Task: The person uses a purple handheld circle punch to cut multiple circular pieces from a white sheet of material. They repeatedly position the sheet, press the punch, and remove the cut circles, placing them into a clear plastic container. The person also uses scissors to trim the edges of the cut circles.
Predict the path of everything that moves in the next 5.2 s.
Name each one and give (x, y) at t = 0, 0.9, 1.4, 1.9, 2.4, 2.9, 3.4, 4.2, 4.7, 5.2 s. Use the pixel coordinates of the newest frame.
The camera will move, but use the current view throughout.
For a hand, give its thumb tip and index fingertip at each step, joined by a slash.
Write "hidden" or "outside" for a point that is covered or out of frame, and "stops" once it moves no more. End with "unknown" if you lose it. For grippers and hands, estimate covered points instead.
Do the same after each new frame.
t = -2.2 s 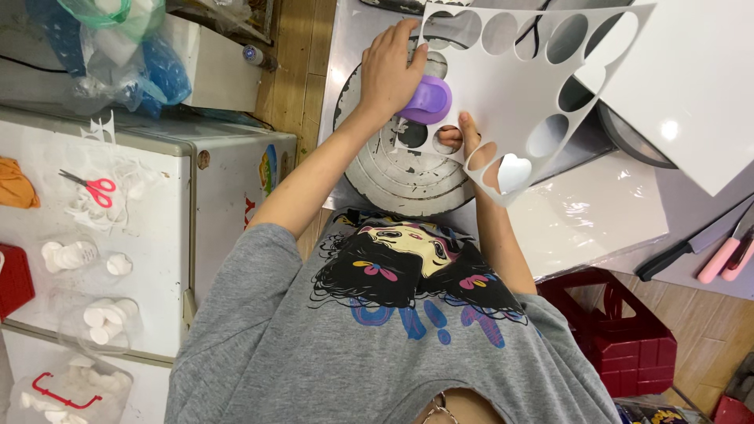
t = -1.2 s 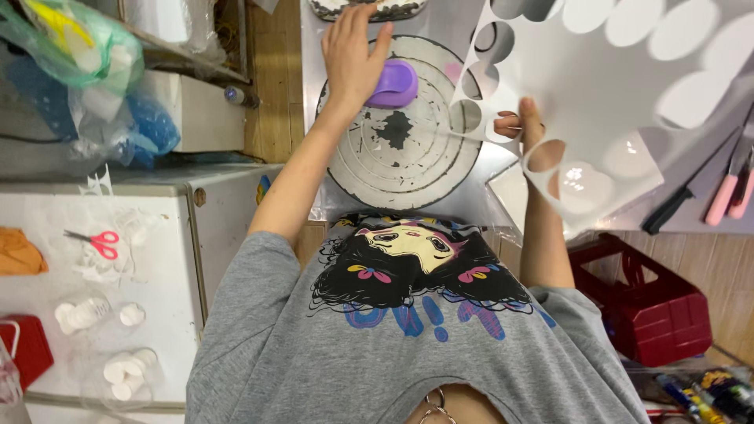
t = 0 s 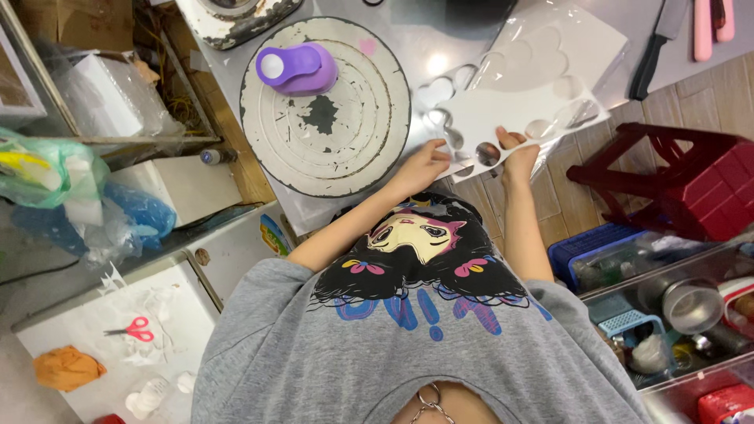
purple circle punch: (298, 68) (317, 61) (297, 57) (285, 60) (265, 64) (341, 152) stops
white sheet with punched holes: (512, 112) (503, 91) stops
white circle cutout: hidden hidden hidden hidden hidden hidden hidden hidden (258, 109) (299, 110)
left hand: (446, 162)/(447, 142) (307, 52)/(290, 33) (281, 51)/(264, 25) (258, 46)/(241, 29) (231, 61)/(216, 46) (343, 176)/(317, 144) (302, 90)/(278, 71) (294, 84)/(280, 79) (262, 115)/(256, 118) (306, 141)/(278, 121)
right hand: (500, 124)/(503, 131) (533, 135)/(531, 135) (481, 116)/(480, 116) (457, 104)/(456, 103) (437, 98)/(435, 97) (325, 78)/(321, 64) (304, 94)/(290, 60) (304, 91)/(294, 57) (317, 96)/(323, 86) (316, 110)/(320, 101)

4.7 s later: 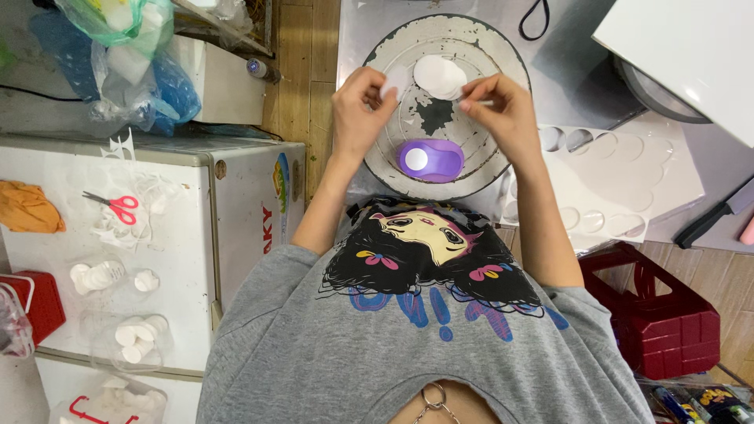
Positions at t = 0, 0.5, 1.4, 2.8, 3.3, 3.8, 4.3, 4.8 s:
white circle cutout: (394, 82) (465, 123) (482, 190) (416, 380) (268, 374) (143, 374) (124, 315) (104, 287)
left hand: (394, 90)/(386, 89) (462, 157)/(457, 130) (473, 223)/(474, 198) (406, 385)/(410, 392) (256, 385)/(240, 382) (135, 383)/(121, 383) (90, 292)/(90, 290) (126, 252)/(112, 247)
right hand: (461, 106)/(472, 100) (472, 127)/(476, 119) (482, 197)/(493, 172) (425, 366)/(428, 358) (276, 361)/(277, 356) (149, 358)/(150, 353) (125, 312)/(116, 307) (110, 285)/(105, 278)

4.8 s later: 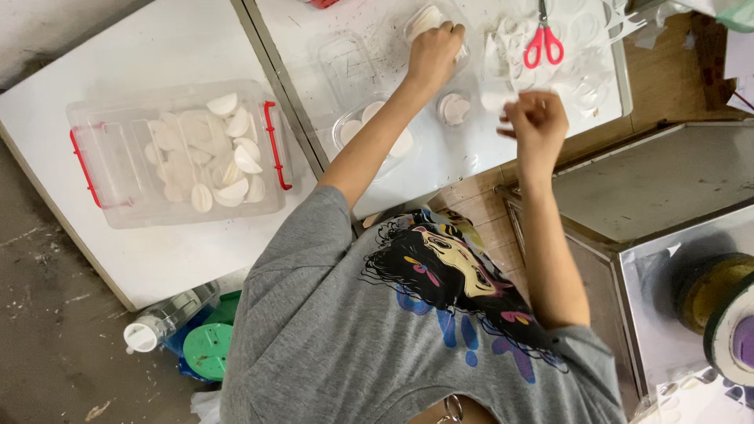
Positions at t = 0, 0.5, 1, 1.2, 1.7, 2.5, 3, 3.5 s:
left hand: (443, 51)/(454, 36) (434, 54)/(445, 41) (438, 57)/(444, 49) (511, 94)/(524, 68) outside outside outside outside
right hand: (511, 106)/(520, 97) (470, 41)/(467, 41) (459, 41)/(456, 46) (505, 77)/(512, 67) (679, 198)/(684, 200) outside outside outside

